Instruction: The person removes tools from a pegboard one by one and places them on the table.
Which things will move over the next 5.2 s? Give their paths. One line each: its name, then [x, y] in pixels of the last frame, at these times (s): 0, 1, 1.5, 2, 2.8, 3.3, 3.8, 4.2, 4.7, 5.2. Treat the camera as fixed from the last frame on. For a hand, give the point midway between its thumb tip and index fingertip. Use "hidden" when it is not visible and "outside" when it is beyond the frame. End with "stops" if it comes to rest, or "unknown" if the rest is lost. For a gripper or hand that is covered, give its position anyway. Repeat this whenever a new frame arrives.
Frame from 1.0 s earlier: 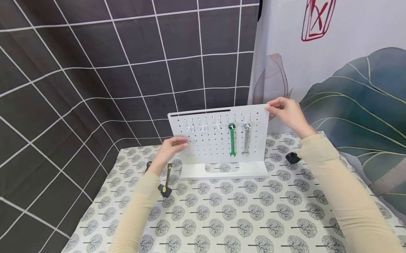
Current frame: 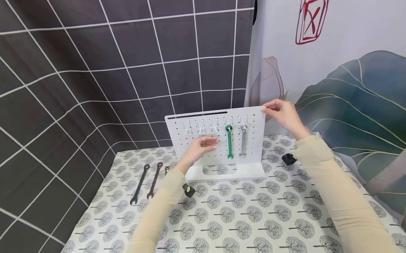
green combination wrench: [230, 142] [231, 142] [230, 144] [230, 144] [231, 146] [231, 148] [225, 147] [213, 146] [197, 140] [180, 137]
left hand: [219, 143] [237, 142] [236, 141] [236, 140] [238, 144] [237, 145] [231, 144] [219, 142] [202, 136] [184, 133]

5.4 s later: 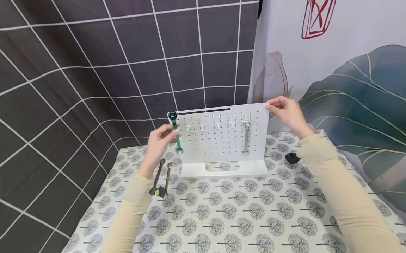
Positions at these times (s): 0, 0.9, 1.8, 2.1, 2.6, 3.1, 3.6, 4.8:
green combination wrench: [176, 133] [138, 133] [120, 145] [121, 152] [124, 165] [127, 172] [130, 176] [131, 178]
left hand: [180, 129] [140, 127] [121, 138] [122, 145] [126, 158] [129, 166] [133, 169] [134, 173]

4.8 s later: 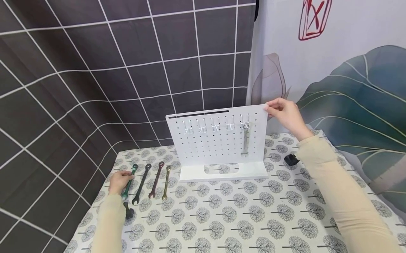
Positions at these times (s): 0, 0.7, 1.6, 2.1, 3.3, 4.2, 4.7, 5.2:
left hand: [133, 176] [134, 176] [136, 176] [137, 176] [163, 156] [204, 150] [222, 147] [235, 142]

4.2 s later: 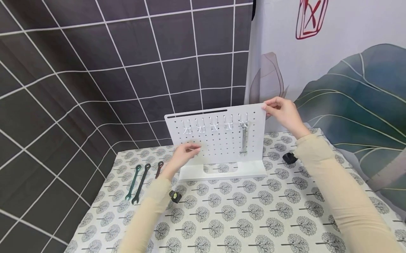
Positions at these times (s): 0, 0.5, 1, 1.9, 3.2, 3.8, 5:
silver combination wrench: [244, 138] [244, 138] [244, 138] [244, 139] [244, 145] [245, 143] [215, 129]
left hand: [203, 149] [221, 146] [233, 141] [246, 134] [250, 137] [251, 136] [221, 119]

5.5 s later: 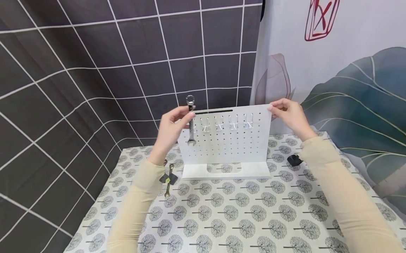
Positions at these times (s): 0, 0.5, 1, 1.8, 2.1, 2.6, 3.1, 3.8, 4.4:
silver combination wrench: [191, 121] [144, 122] [119, 138] [120, 169] [123, 173] [125, 174] [126, 175] [126, 177] [125, 178]
left hand: [195, 111] [146, 111] [117, 126] [121, 157] [123, 163] [127, 165] [128, 166] [129, 170] [128, 171]

